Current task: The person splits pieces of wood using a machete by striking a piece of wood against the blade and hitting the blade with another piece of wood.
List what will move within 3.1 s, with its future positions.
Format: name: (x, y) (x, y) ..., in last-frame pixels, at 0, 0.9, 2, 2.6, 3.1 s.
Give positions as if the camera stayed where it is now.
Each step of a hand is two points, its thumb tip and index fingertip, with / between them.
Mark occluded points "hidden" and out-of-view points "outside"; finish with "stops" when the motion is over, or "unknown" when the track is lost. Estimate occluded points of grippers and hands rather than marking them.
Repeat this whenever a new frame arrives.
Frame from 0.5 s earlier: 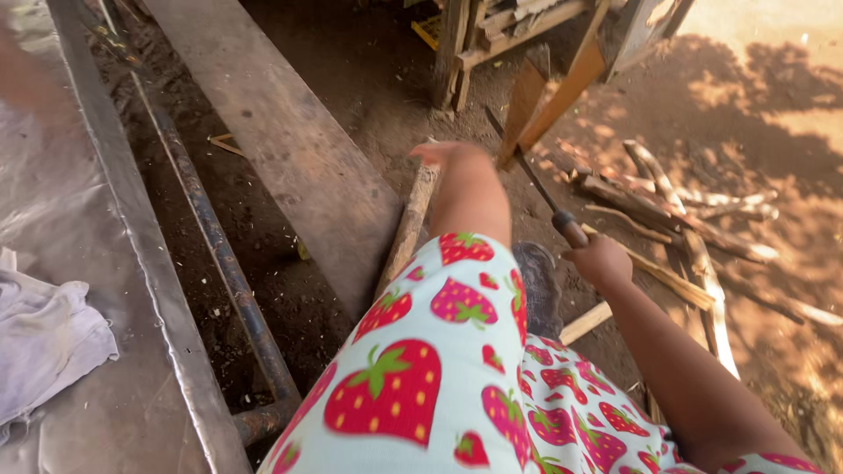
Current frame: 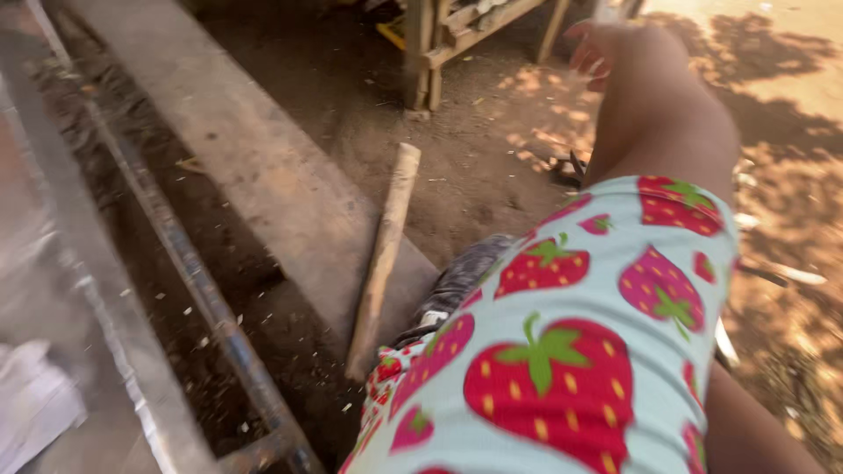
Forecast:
machete with dark handle: (559, 208) (640, 263) (594, 253) (567, 226) (573, 227)
partly split piece of wood: (573, 119) (731, 188) (660, 164) (591, 138) (689, 155)
left hand: (407, 214)/(393, 171) (746, 197)/(791, 159) (705, 150)/(771, 110) (577, 278)/(558, 278) (558, 253)/(547, 246)
right hand: (586, 268)/(603, 263) (629, 311)/(642, 316) (594, 309)/(598, 308) (555, 279)/(567, 280) (704, 128)/(795, 124)

